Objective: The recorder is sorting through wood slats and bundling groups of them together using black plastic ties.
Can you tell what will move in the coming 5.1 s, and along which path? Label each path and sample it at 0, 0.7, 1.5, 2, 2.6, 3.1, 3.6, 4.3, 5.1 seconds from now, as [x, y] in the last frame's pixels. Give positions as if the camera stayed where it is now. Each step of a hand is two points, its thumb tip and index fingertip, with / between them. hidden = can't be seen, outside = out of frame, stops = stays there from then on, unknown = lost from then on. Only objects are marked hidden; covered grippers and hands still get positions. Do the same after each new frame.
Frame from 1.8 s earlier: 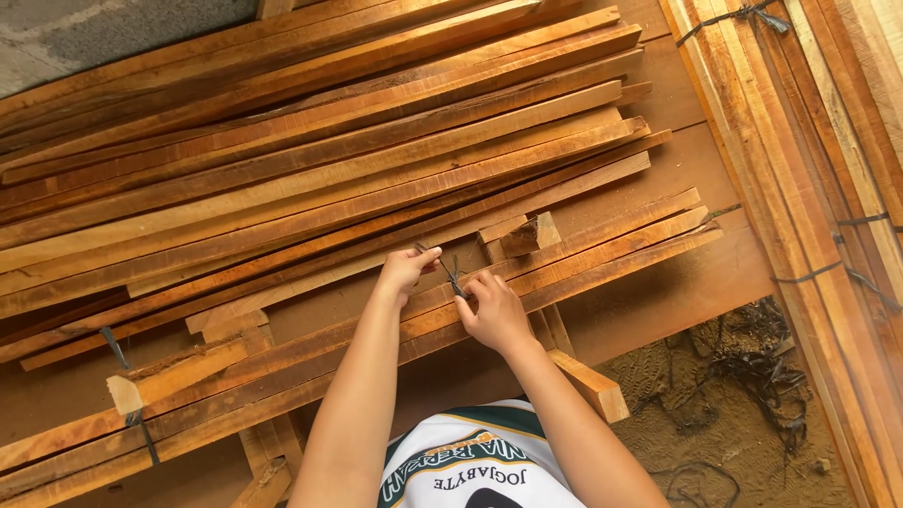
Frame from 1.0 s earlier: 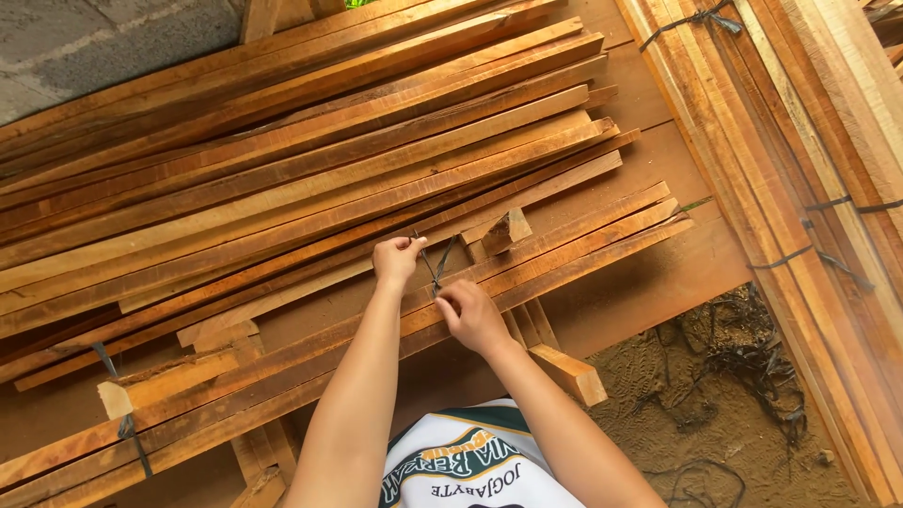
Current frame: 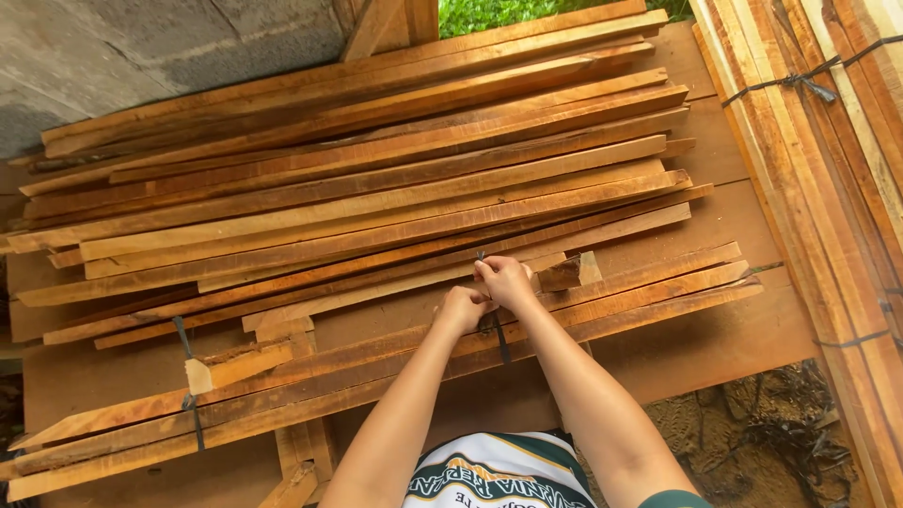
bundle of reddish-brown wood slats with two black ties: [416, 353] [402, 367] [405, 366] [400, 353] [409, 381] [418, 432] [427, 421] [405, 461] [298, 459]
left hand: [493, 306]/[490, 303] [419, 394]/[373, 327] [420, 387]/[374, 327] [401, 366]/[377, 328] [406, 394]/[370, 347] [408, 447]/[370, 419] [388, 438]/[377, 397] [415, 473]/[394, 450] [155, 507]/[215, 448]
right hand: [478, 265]/[476, 274] [443, 384]/[447, 308] [439, 387]/[444, 313] [444, 369]/[448, 308] [445, 398]/[444, 325] [465, 439]/[462, 393] [493, 420]/[484, 369] [448, 432]/[458, 391] [213, 458]/[255, 432]

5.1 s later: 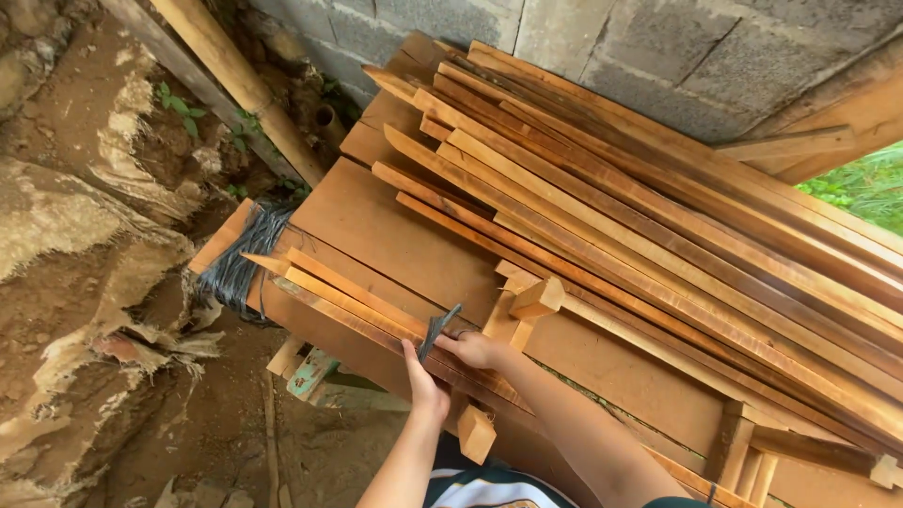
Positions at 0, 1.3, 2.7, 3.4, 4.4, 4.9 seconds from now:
bundle of reddish-brown wood slats with two black ties: [525, 398] [582, 427] [602, 431] [591, 421] [590, 414] [615, 432]
left hand: [396, 336]/[437, 332] [625, 441]/[621, 438] [612, 450]/[591, 453] [569, 397]/[539, 413] [556, 433]/[591, 381] [636, 455]/[619, 398]
right hand: [435, 337]/[448, 344] [647, 468]/[644, 459] [673, 454]/[668, 420] [625, 466]/[632, 410] [612, 468]/[634, 400] [656, 476]/[657, 481]

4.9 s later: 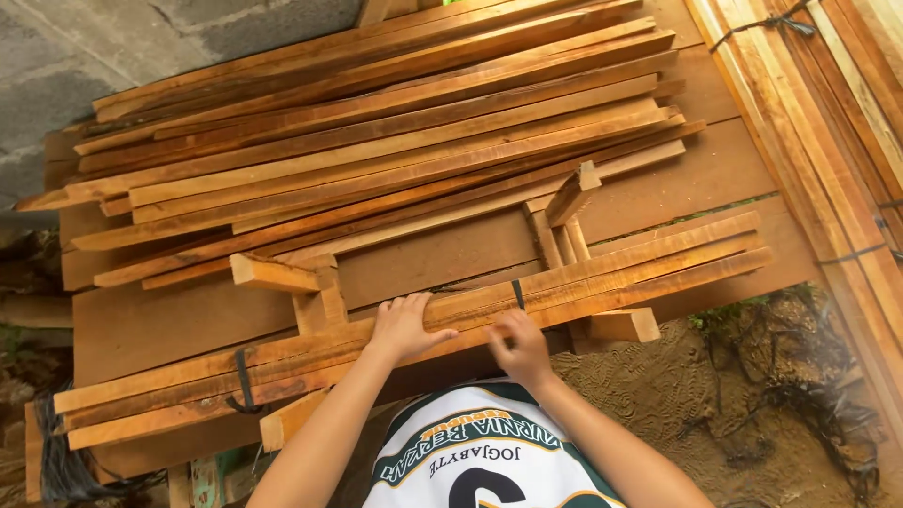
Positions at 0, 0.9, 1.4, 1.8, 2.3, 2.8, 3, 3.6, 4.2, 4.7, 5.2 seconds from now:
bundle of reddish-brown wood slats with two black ties: [435, 325] [456, 320] [426, 332] [423, 340] [403, 331] [420, 329] [420, 334] [435, 330] [445, 342] [441, 345] [468, 335]
left hand: [452, 330]/[427, 295] [548, 338]/[531, 281] [477, 327]/[476, 316] [365, 358]/[360, 388] [340, 330]/[360, 360] [408, 365]/[415, 371] [414, 336]/[410, 321] [425, 343]/[401, 321] [417, 371]/[404, 324] [430, 369]/[402, 330] [578, 295]/[548, 294]
right hand: [486, 328]/[489, 330] [572, 268]/[564, 308] [490, 333]/[504, 349] [380, 336]/[406, 320] [366, 328]/[391, 315] [402, 320]/[412, 303] [457, 307]/[473, 293] [473, 328]/[497, 304] [498, 355]/[494, 301] [488, 351]/[485, 305] [596, 287]/[569, 315]

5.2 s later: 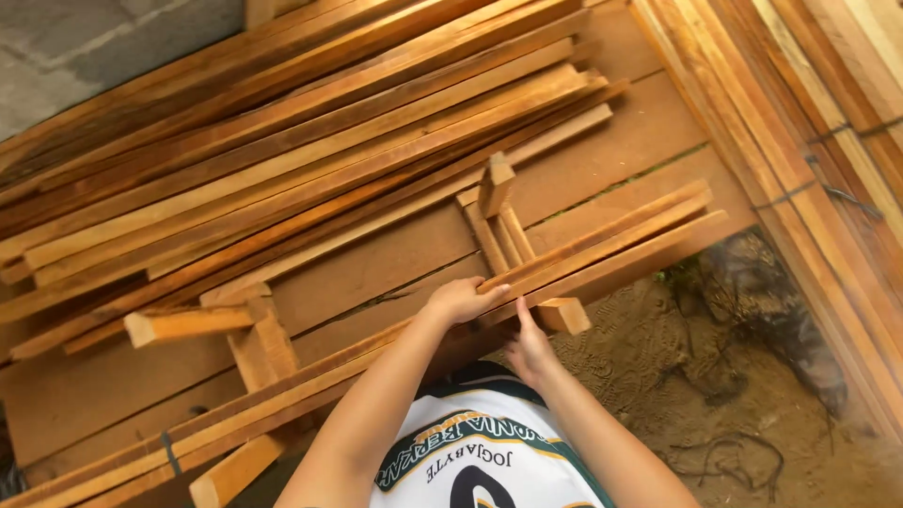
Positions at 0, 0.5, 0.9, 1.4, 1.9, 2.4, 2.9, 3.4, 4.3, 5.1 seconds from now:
bundle of reddish-brown wood slats with two black ties: [402, 350] [402, 356] [399, 362] [376, 372] [352, 399] [363, 394] [381, 381] [364, 361] [382, 350] [374, 365]
left hand: [507, 289]/[484, 288] [512, 297]/[490, 295] [494, 318]/[485, 295] [337, 396]/[365, 392] [262, 410]/[296, 401] [309, 415]/[325, 415] [312, 405]/[342, 391] [324, 385]/[341, 382] [377, 387]/[355, 329] [336, 421]/[307, 357]
right hand: [517, 281]/[505, 307] [525, 271]/[504, 297] [508, 298]/[502, 323] [345, 377]/[360, 350] [308, 386]/[345, 380] [354, 383]/[376, 347] [389, 376]/[405, 331] [394, 388]/[373, 323] [457, 357]/[426, 295] [409, 392]/[377, 329]

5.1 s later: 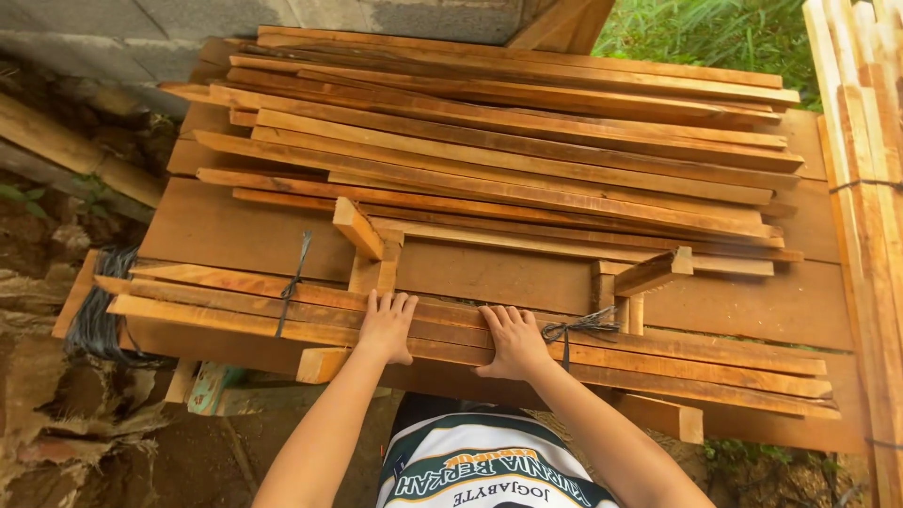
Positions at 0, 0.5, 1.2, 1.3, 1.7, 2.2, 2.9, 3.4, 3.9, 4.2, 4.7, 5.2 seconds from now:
bundle of reddish-brown wood slats with two black ties: [463, 334] [463, 334] [464, 331] [463, 327] [454, 325] [458, 327] [481, 330] [513, 309] [581, 425] outside outside outside
left hand: [406, 361]/[412, 297] [407, 358]/[413, 298] [396, 334]/[405, 361] [385, 327]/[398, 359] [374, 324]/[391, 332] [360, 316]/[388, 316] [380, 320]/[404, 316] [392, 293]/[416, 300] [459, 384]/[500, 366] [563, 454]/[582, 430] outside/[847, 456] outside/[873, 380]
right hand: [482, 374]/[483, 307] [483, 372]/[484, 308] [510, 308]/[532, 320] [519, 286]/[536, 311] [512, 310]/[530, 300] [517, 329]/[528, 308] [537, 324]/[553, 308] [606, 313]/[626, 295] [730, 494]/[747, 441] outside outside outside

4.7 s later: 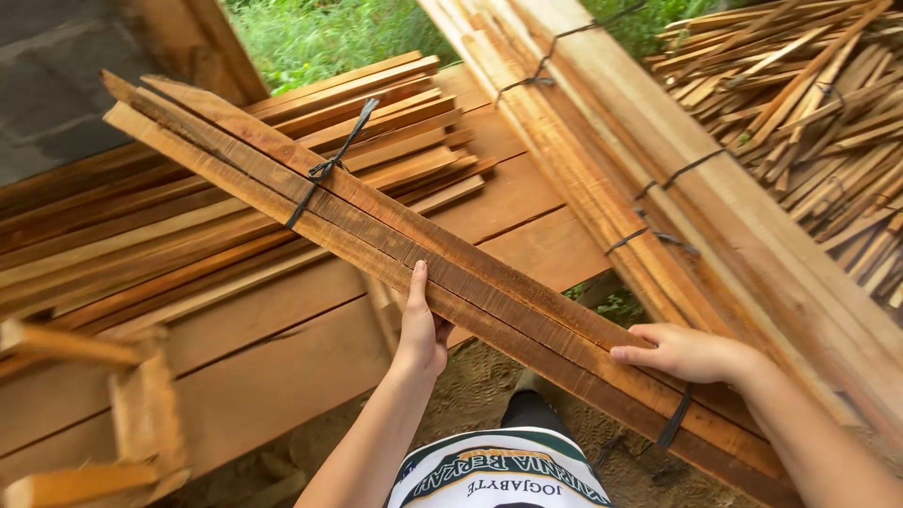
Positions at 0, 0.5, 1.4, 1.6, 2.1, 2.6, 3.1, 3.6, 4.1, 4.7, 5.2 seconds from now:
bundle of reddish-brown wood slats with two black ties: [501, 310] [589, 251] [517, 196] [517, 197] [532, 193] [548, 188] [535, 191] [552, 180] stops
left hand: [419, 267]/[440, 271] [551, 172]/[534, 208] [466, 132]/[461, 163] [481, 130]/[467, 168] [508, 110]/[487, 142] [525, 176]/[511, 203] [540, 216]/[542, 236] [560, 200]/[556, 231] [573, 187]/[546, 226] [560, 225]/[522, 218] [536, 241]/[534, 241]
right hand: [621, 353]/[629, 348] [662, 297]/[664, 315] [573, 234]/[570, 258] [565, 238]/[564, 264] [572, 231]/[570, 257] [579, 230]/[587, 238] [556, 290]/[594, 250] [574, 280]/[602, 242] [564, 276]/[598, 242] [568, 278]/[590, 243] [565, 264]/[587, 229]

